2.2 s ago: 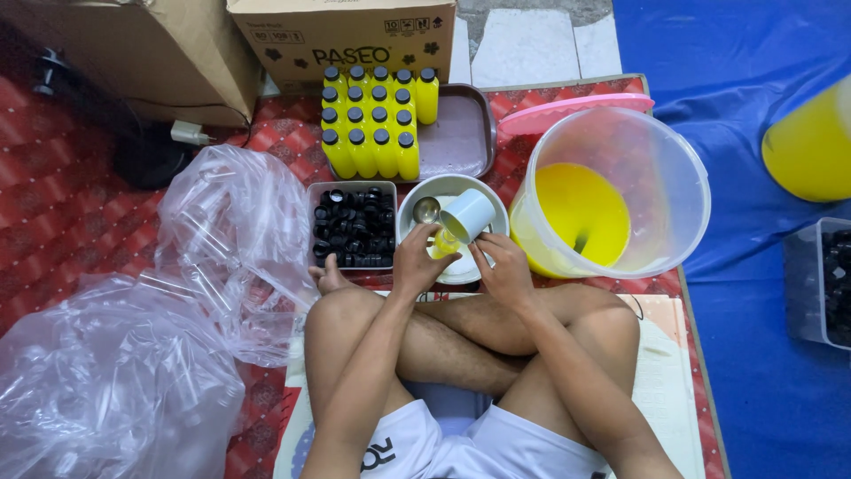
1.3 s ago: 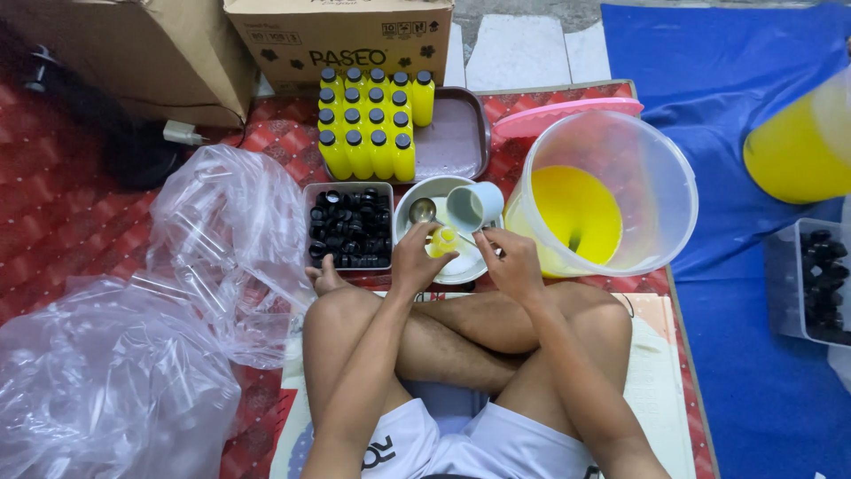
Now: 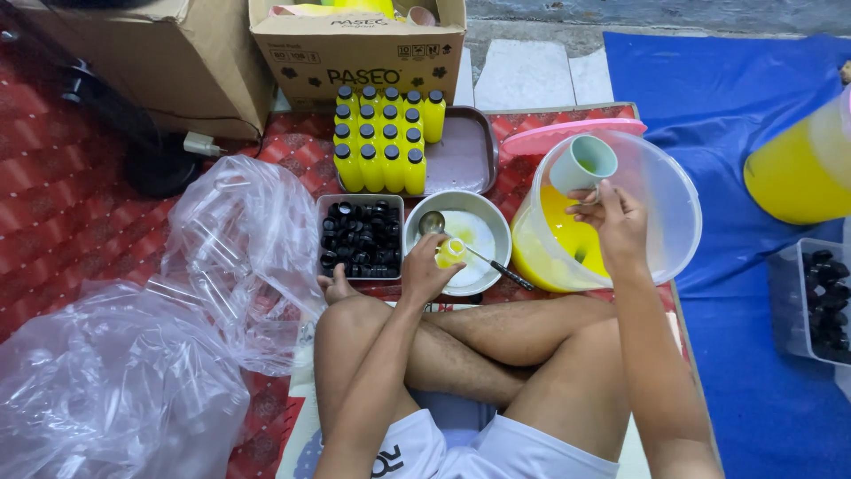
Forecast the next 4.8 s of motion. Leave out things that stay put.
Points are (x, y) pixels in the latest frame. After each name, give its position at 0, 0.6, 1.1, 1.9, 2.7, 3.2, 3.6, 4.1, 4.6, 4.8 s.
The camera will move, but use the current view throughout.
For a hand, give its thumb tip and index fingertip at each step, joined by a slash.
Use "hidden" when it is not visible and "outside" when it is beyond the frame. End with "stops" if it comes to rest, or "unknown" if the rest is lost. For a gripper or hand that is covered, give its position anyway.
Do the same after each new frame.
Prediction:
light blue plastic cup: (584, 164) (475, 234) (476, 231) (472, 232) (582, 167) (566, 237) (576, 191) (483, 230) stops
right hand: (605, 182)/(590, 200) (481, 256)/(478, 258) (476, 258)/(478, 255) (477, 259)/(480, 257) (592, 196)/(580, 202) (573, 226)/(573, 241) (599, 198)/(590, 212) (489, 251)/(492, 261) (481, 262)/(485, 265) (481, 262)/(484, 264)

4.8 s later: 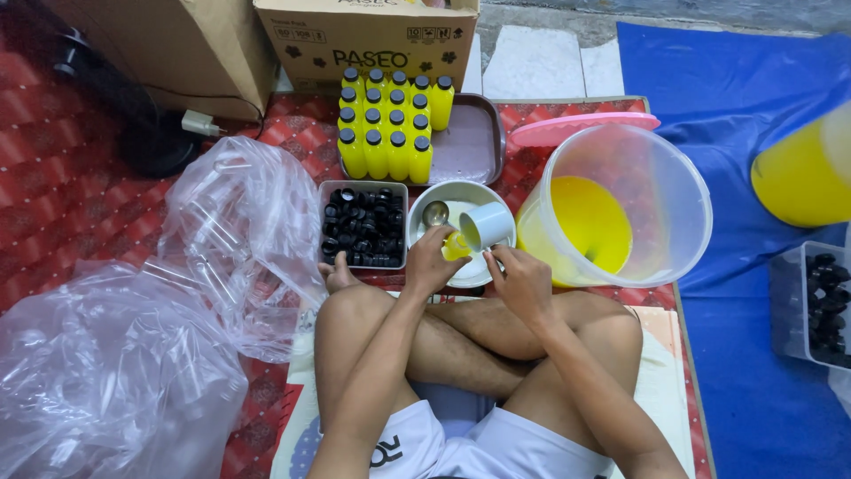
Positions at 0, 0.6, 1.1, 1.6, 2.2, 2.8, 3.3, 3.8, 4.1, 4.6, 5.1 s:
light blue plastic cup: (487, 226) (491, 223) (457, 256) (476, 256) (476, 256) (476, 256) (476, 256) hidden hidden hidden hidden
small plastic bottle of yellow liquid: (455, 246) (446, 237) (433, 228) (459, 244) (467, 243) (467, 246) (464, 248) (465, 251) stops
black bottle cap: hidden hidden hidden hidden hidden hidden (397, 226) (464, 238) stops
left hand: (469, 257)/(457, 231) (460, 247)/(443, 224) (447, 236)/(426, 214) (474, 255)/(456, 226) (415, 226)/(403, 215) (367, 243)/(370, 241) (405, 231)/(392, 220) (470, 247)/(470, 231) (475, 244)/(473, 237) (474, 235)/(448, 231) (466, 249)/(459, 231)
right hand: (488, 255)/(491, 257) (500, 235)/(495, 241) (473, 265)/(470, 273) (457, 259)/(466, 228) (454, 259)/(473, 232) (454, 260)/(474, 233) (452, 260)/(471, 234) (452, 262)/(469, 232) (453, 260)/(468, 237) (450, 261)/(469, 244) (454, 258)/(471, 231)

